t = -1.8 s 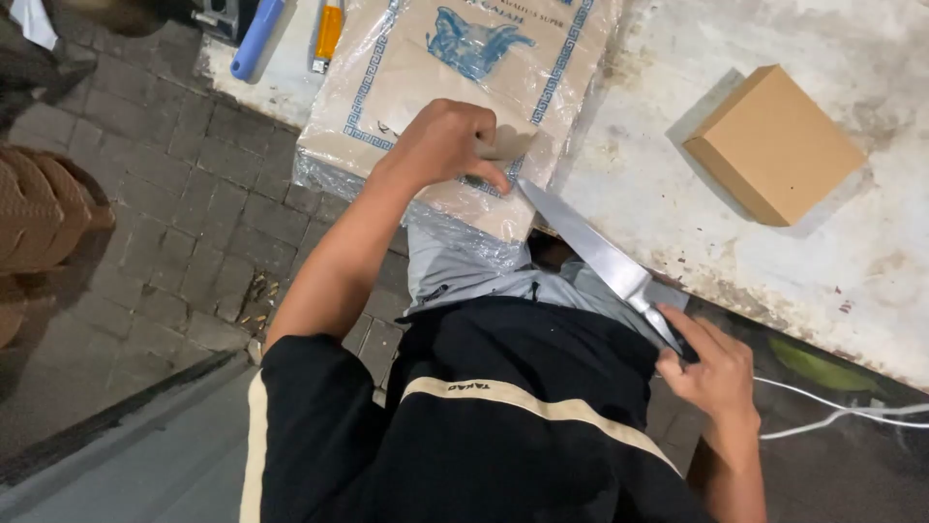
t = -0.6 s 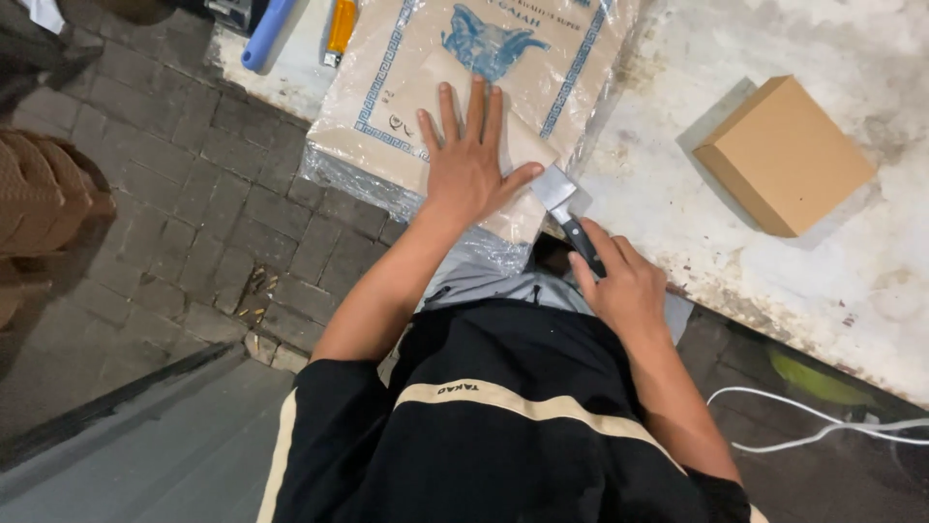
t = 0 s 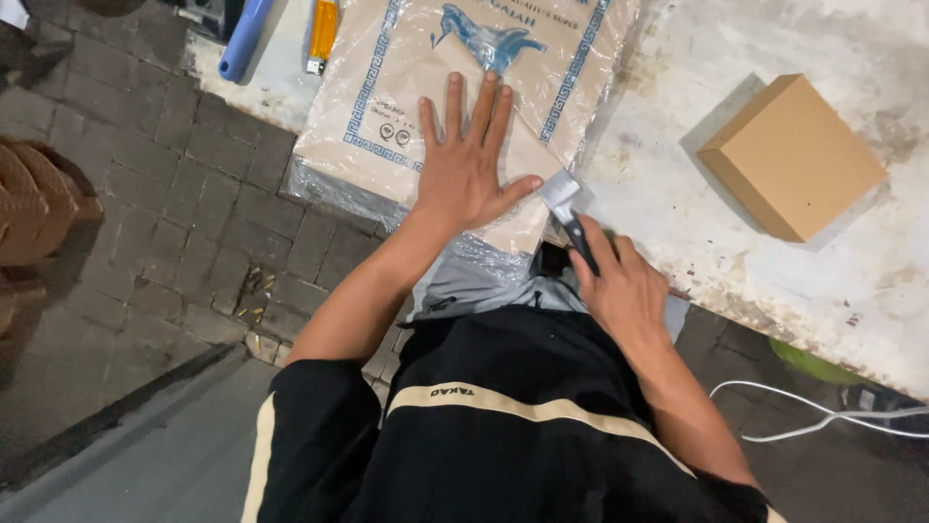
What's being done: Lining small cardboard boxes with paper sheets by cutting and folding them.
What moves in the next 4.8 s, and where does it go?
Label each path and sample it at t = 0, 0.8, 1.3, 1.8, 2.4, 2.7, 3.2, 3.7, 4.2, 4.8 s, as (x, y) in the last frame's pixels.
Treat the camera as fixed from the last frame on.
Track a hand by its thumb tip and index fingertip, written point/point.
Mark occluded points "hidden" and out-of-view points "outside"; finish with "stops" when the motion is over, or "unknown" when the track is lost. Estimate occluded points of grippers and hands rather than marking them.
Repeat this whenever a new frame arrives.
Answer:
chef's knife with black handle: (559, 189) (570, 223) (572, 246) (559, 195) (584, 77) (512, 39) stops
small brown cardboard box: (793, 157) (793, 157) (793, 157) (793, 157) (793, 157) (793, 157) (793, 157) (789, 165) (806, 148) (806, 143)
small brown paper liner: (517, 160) (518, 175) (514, 199) (515, 197) (490, 185) (465, 162) (622, 152) (566, 86) (566, 86) (599, 113)
left hand: (542, 183)/(507, 90) (543, 220)/(517, 126) (540, 197)/(501, 118) (537, 196)/(498, 118) (491, 183)/(456, 73) (403, 111)/(410, 81) (597, 76)/(595, 67) (687, 198)/(814, 124) (885, 45)/(902, 14) (594, 118)/(563, 20)
right hand: (573, 249)/(583, 218) (589, 292)/(597, 259) (575, 297)/(582, 261) (569, 274)/(582, 238) (600, 164)/(614, 125) (531, 121)/(545, 78) (749, 242)/(838, 217) (760, 227)/(903, 171) (745, 249)/(890, 173) (758, 246)/(872, 173)

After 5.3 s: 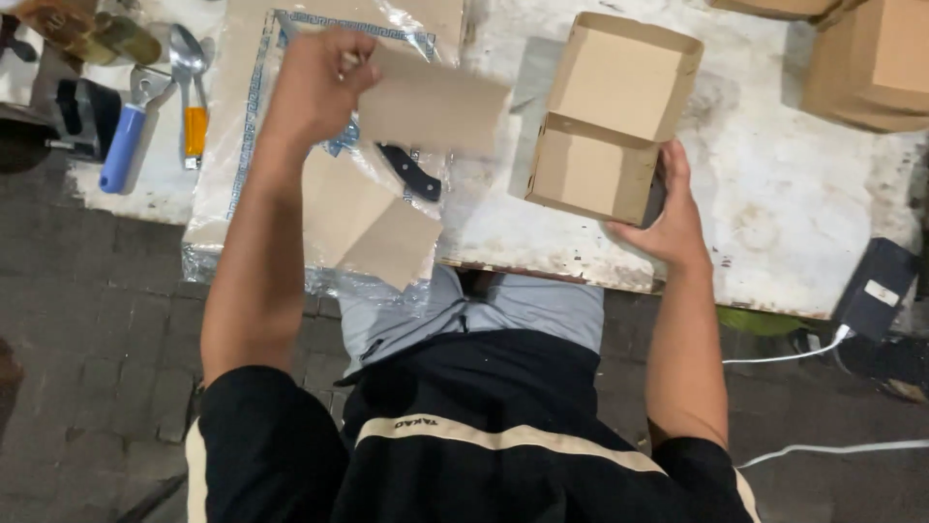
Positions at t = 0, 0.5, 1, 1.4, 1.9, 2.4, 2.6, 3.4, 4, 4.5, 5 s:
small brown cardboard box: (610, 128) (616, 107) (615, 115) (605, 123) (605, 128) (602, 133) (602, 151) (591, 157) outside hidden hidden
small brown paper liner: (431, 105) (591, 164) (606, 166) (588, 165) (585, 169) (586, 172) (586, 172) hidden hidden hidden hidden
left hand: (379, 66)/(381, 57) (528, 119)/(525, 110) (555, 147)/(554, 123) (536, 220)/(524, 189) (561, 216)/(542, 183) (559, 74)/(548, 20) (537, 130)/(575, 90) (558, 208)/(533, 149) (417, 210)/(376, 157) (366, 185)/(324, 152) (367, 187)/(331, 154)
right hand: (609, 222)/(674, 139) (605, 227)/(674, 139) (641, 230)/(643, 187) (604, 232)/(612, 198) (598, 215)/(621, 210) (610, 213)/(672, 161) (613, 205)/(686, 154) (651, 180)/(678, 164) outside unknown

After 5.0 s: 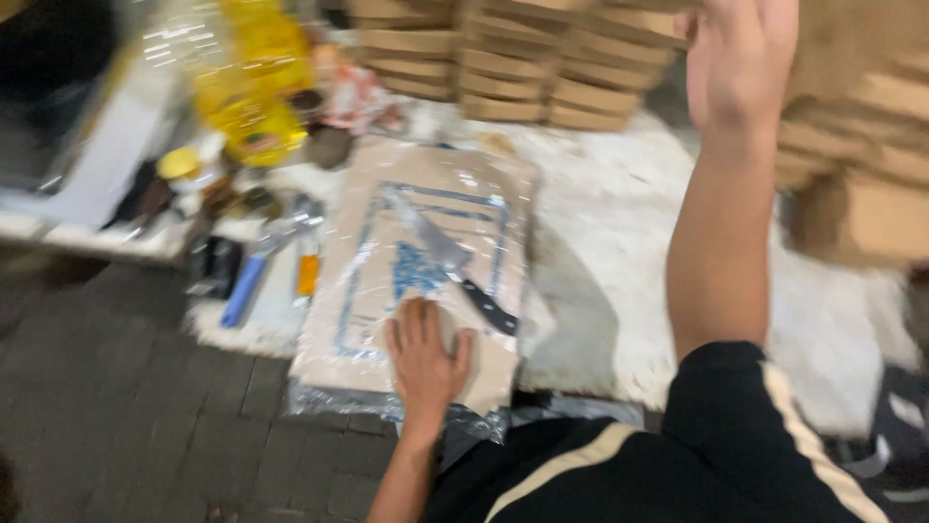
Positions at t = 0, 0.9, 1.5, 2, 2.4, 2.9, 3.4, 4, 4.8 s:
small brown cardboard box: (871, 218) (895, 232) (652, 304) (627, 300) (634, 304) (635, 266) (644, 271) stops
small brown paper liner: (472, 366) (472, 366) (472, 366) (472, 366) (472, 366) (472, 366) (491, 356) (613, 340) (676, 385)
left hand: (466, 328)/(432, 299) (474, 338)/(448, 308) (590, 376)/(604, 323) (584, 341)/(609, 312) (622, 304)/(624, 276) (583, 199)/(566, 187) (510, 408)/(477, 372) (569, 382)/(565, 364) (624, 354)/(611, 317)
right hand: (762, 20)/(772, 15) (843, 245)/outside (622, 362)/(696, 321) (632, 354)/(691, 326) (635, 351)/(688, 323) (636, 353)/(668, 327) (636, 351)/(674, 319) (689, 401)/(664, 355) (681, 387)/(682, 361)

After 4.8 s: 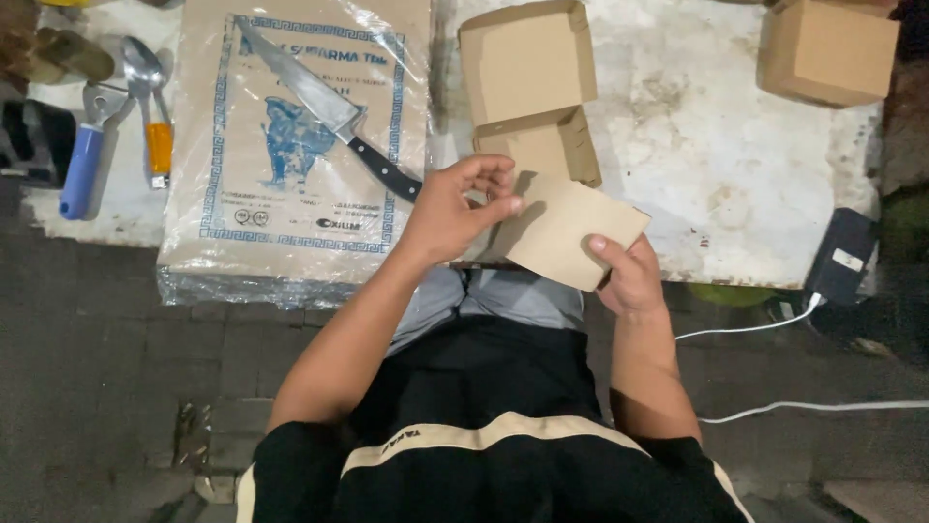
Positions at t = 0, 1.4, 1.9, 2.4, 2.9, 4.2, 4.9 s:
small brown cardboard box: (531, 105) (531, 105) (531, 105) (537, 109) (542, 110) (542, 150) (524, 128)
small brown paper liner: (569, 230) (548, 163) (551, 147) (543, 157) (543, 158) hidden hidden
left hand: (519, 203)/(508, 161) (510, 199)/(510, 208) (491, 171)/(508, 177) (483, 206)/(498, 193) (489, 204)/(502, 194) (506, 200)/(517, 187) (500, 205)/(456, 139)
right hand: (590, 238)/(593, 210) (624, 185)/(603, 171) (608, 172)/(620, 173) (580, 169)/(591, 170) (581, 175)/(596, 167) (585, 202)/(623, 156) (593, 141)/(596, 126)

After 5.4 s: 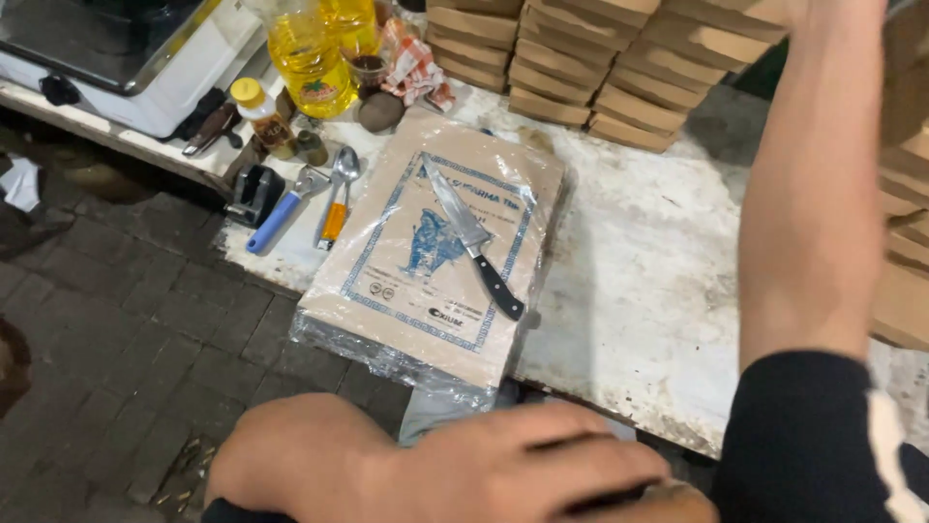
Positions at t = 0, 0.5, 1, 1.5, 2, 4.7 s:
chef's knife with black handle: (469, 234) (469, 234) (470, 232) (561, 242) (610, 262) (631, 262)
left hand: outside/(682, 496) (402, 298)/(403, 281) (449, 386)/(444, 369) (374, 360)/(365, 362) (400, 359)/(412, 350) (419, 191)/(439, 174)

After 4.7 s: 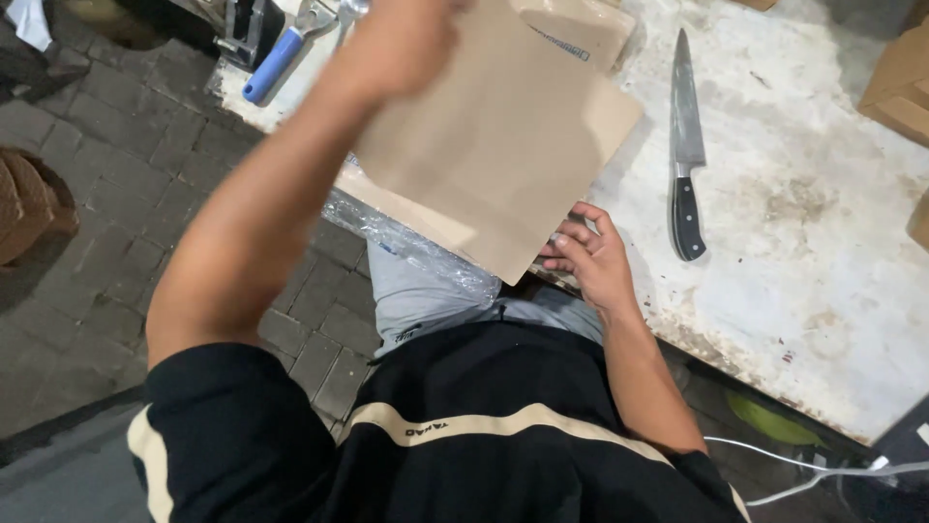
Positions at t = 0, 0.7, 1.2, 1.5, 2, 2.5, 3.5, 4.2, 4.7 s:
large brown paper sheet: (496, 138) (507, 140) (524, 145) (525, 159) (519, 161) (528, 156) (523, 148) (523, 145) (539, 134)
left hand: (433, 28)/(461, 8) (541, 220)/(542, 202) (486, 211)/(505, 212) (468, 201)/(483, 202) (473, 198)/(471, 203) (480, 201)/(471, 197) (482, 183)/(471, 146) (476, 193)/(464, 143) (508, 154)/(509, 87)
right hand: (558, 238)/(571, 211) (514, 259)/(521, 247) (619, 184)/(643, 167) (569, 213)/(613, 195) (565, 215)/(612, 196) (565, 217)/(612, 193) (563, 213)/(613, 173) (559, 216)/(583, 180) (565, 203)/(591, 164)

